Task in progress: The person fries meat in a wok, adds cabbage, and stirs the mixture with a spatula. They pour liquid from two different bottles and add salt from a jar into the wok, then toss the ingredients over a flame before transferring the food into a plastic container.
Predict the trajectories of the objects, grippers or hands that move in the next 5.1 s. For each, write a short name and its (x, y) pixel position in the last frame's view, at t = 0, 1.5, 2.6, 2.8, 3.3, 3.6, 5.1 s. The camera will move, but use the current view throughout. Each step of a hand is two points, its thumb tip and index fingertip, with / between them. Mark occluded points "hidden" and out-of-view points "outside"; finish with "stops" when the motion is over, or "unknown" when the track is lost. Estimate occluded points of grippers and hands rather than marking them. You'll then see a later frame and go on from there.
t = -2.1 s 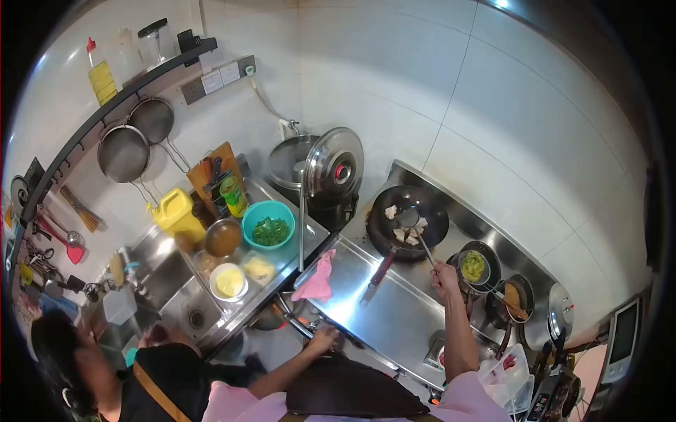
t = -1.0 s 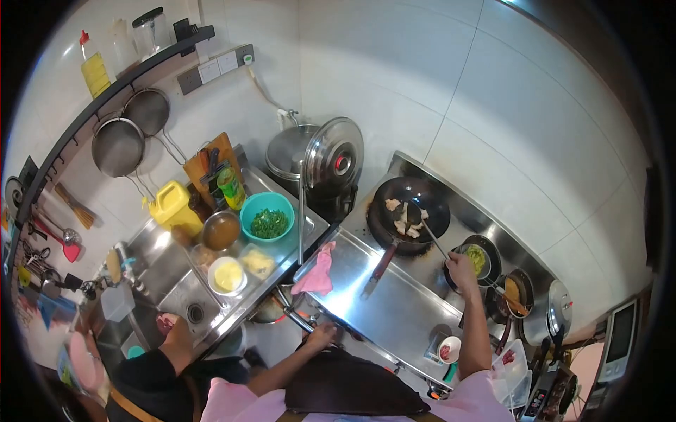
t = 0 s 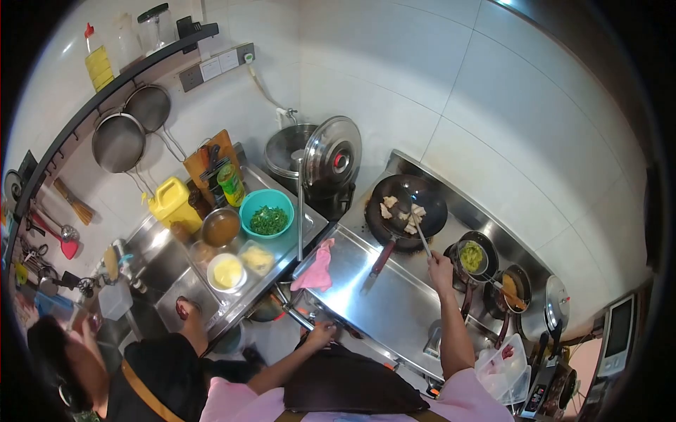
long metal spatula: (424, 239) (418, 233) (404, 215) (427, 226) (430, 227) (442, 228) (420, 239)
meat slices: (405, 214) (397, 213) (392, 191) (389, 194) (391, 198) (394, 198) (406, 211)
left hand: (335, 328)/(333, 325) (328, 334)/(327, 331) (360, 272)/(364, 277) (380, 264)/(381, 270) (366, 268)/(372, 273) (337, 300)/(339, 302) (344, 295)/(349, 292)
right hand: (431, 259)/(434, 252) (432, 258)/(432, 245) (430, 247)/(429, 238) (452, 251)/(449, 243) (444, 248)/(445, 242) (456, 237)/(457, 240) (423, 268)/(426, 256)

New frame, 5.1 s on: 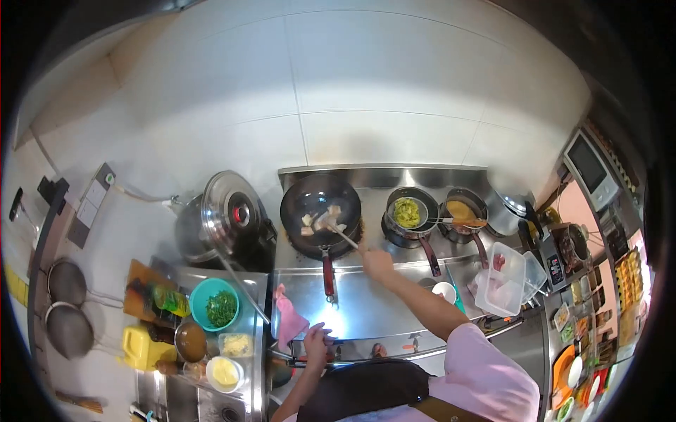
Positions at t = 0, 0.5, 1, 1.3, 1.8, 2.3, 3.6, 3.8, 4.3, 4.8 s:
long metal spatula: (349, 239) (368, 234) (372, 254) (374, 254) (367, 240) (371, 231) (375, 228) (374, 231) (364, 248) (345, 232)
mesh strainer with wooden handle: (425, 217) (425, 217) (425, 217) (419, 220) (398, 202) (311, 196) (305, 212) (307, 202) (415, 218) (417, 228)
chopped green cabbage: (407, 213) (407, 213) (407, 213) (407, 214) (399, 182) (314, 174) (343, 219) (345, 217) (338, 217) (327, 212)
meat slices: (321, 223) (333, 219) (335, 212) (335, 212) (335, 212) (335, 212) (335, 212) (329, 204) (332, 205) hidden
left hand: (322, 329)/(324, 323) (389, 291)/(393, 285) (462, 217)/(462, 229) (449, 214)/(451, 219) (422, 240)/(419, 240) (340, 245)/(334, 243) (316, 257)/(311, 246) (326, 244)/(324, 244) (416, 250)/(405, 237) (424, 241)/(418, 227)
right hand: (368, 261)/(364, 249) (386, 264)/(383, 251) (388, 287)/(383, 274) (391, 284)/(390, 274) (384, 265)/(377, 255) (381, 257)/(380, 260) (385, 250)/(384, 246) (386, 256)/(385, 253) (379, 274)/(380, 266) (355, 255)/(355, 249)

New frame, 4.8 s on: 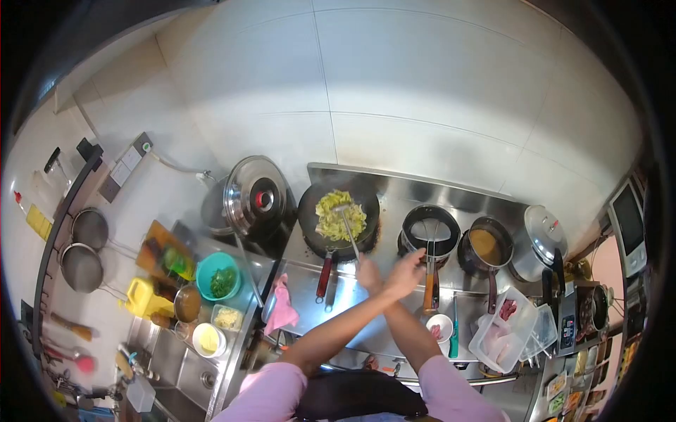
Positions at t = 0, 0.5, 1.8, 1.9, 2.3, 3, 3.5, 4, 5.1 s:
long metal spatula: (352, 238) (353, 228) (341, 253) (337, 249) (347, 229) (361, 218) (330, 219) (343, 238) (344, 241)
chopped green cabbage: (340, 215) (327, 214) (303, 229) (314, 224) (313, 208) (313, 214) (304, 225) (315, 211) (316, 224)
meat slices: hidden hidden hidden hidden hidden hidden (315, 227) (328, 210) hidden
left hand: (423, 269)/(422, 252) (338, 283)/(333, 283) (324, 280)/(319, 283) (329, 282)/(325, 283) (330, 281)/(328, 281) (323, 283)/(320, 283) (326, 283)/(322, 280) stops
right hand: (356, 265)/(359, 258) (360, 253)/(362, 250) (366, 268)/(371, 267) (351, 267)/(356, 264) (367, 238)/(368, 241) (383, 226)/(386, 226) (352, 227)/(347, 225) (370, 265)/(373, 264) (361, 267)/(362, 259)

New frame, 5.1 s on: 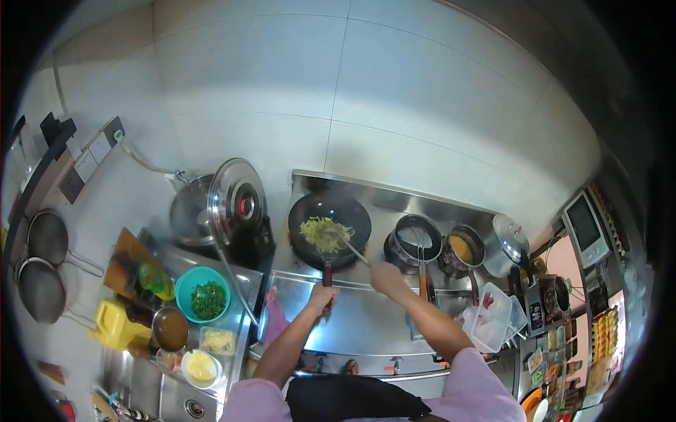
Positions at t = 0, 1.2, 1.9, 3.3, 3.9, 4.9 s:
long metal spatula: (354, 250) (374, 253) (350, 259) (334, 222) (338, 252) (229, 351)
meat slices: hidden (333, 219) (326, 216) (316, 224) stops
left hand: (339, 290)/(334, 293) (320, 354)/(322, 358) (297, 352)/(297, 353) (313, 368)/(313, 368) (309, 361)/(306, 357) (236, 353)/(234, 355)
right hand: (374, 274)/(372, 266) (378, 278)/(376, 269) (361, 277)/(362, 272) (364, 267)/(367, 254) (371, 284)/(370, 276) (300, 355)/(292, 348)

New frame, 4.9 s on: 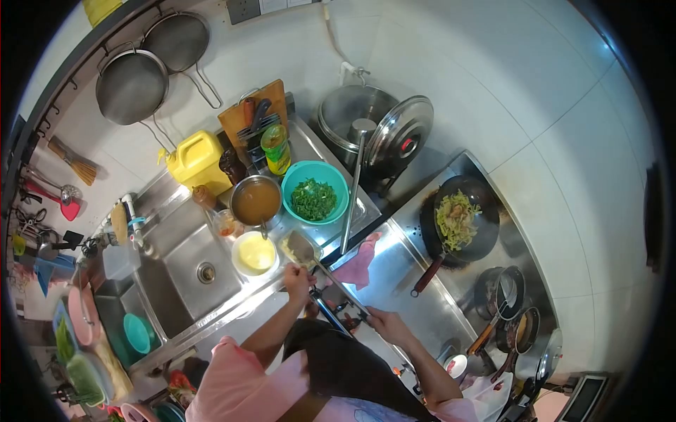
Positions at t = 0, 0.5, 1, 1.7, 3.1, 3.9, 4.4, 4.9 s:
long metal spatula: (340, 287) (364, 308) (481, 271) (463, 254) stops
small clear cup of chopped chili: (229, 226) (229, 226) (227, 229) (207, 231) (398, 266) (413, 256) (393, 245) (238, 231)
left hand: (304, 266)/(300, 267) (300, 262)/(297, 263) (219, 237)/(221, 241) (204, 244)/(202, 248) (385, 275)/(378, 270) (404, 262)/(397, 259) (382, 254)/(374, 251) (230, 247)/(225, 250)
right hand: (369, 317)/(365, 304) (389, 328)/(378, 328) (471, 313)/(480, 302) (454, 293)/(464, 281) (409, 291)/(410, 289) (487, 241)/(489, 241) (479, 242)/(477, 243) (416, 271)/(420, 256)

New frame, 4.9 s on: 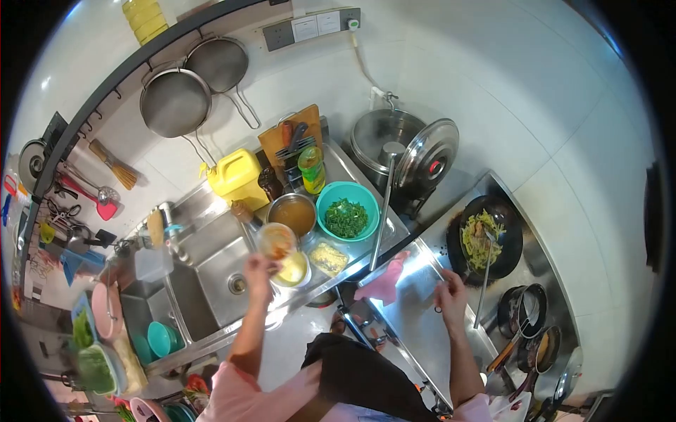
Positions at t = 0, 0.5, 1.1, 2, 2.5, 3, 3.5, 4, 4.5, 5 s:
long metal spatula: (486, 276) (485, 274) (489, 274) (447, 312) (409, 329) (428, 327) (502, 284) (506, 275) (494, 274) (494, 269)
white tub of yellow paste: (290, 268) (290, 268) (295, 273) (372, 280) (382, 277) (383, 273) (301, 295) (291, 275) stops
brown seasoning bottle: (243, 213) (243, 213) (243, 213) (243, 213) (243, 213) (243, 213) (243, 213) (243, 213) (239, 214) (294, 193)
left hand: (267, 256)/(262, 259) (256, 249)/(256, 252) (278, 284)/(272, 276) (354, 293)/(343, 277) (367, 290)/(356, 273) (369, 286)/(358, 268) (285, 308)/(276, 300) (243, 263)/(234, 263) (247, 210)/(230, 206) (312, 199)/(279, 185)
right hand: (440, 284)/(443, 271) (464, 309)/(467, 300) (479, 301)/(489, 296) (463, 358)/(461, 345) (434, 367)/(427, 354) (452, 366)/(444, 356) (496, 331)/(499, 320) (493, 311)/(503, 298) (483, 305)/(491, 296) (494, 300)/(499, 288)

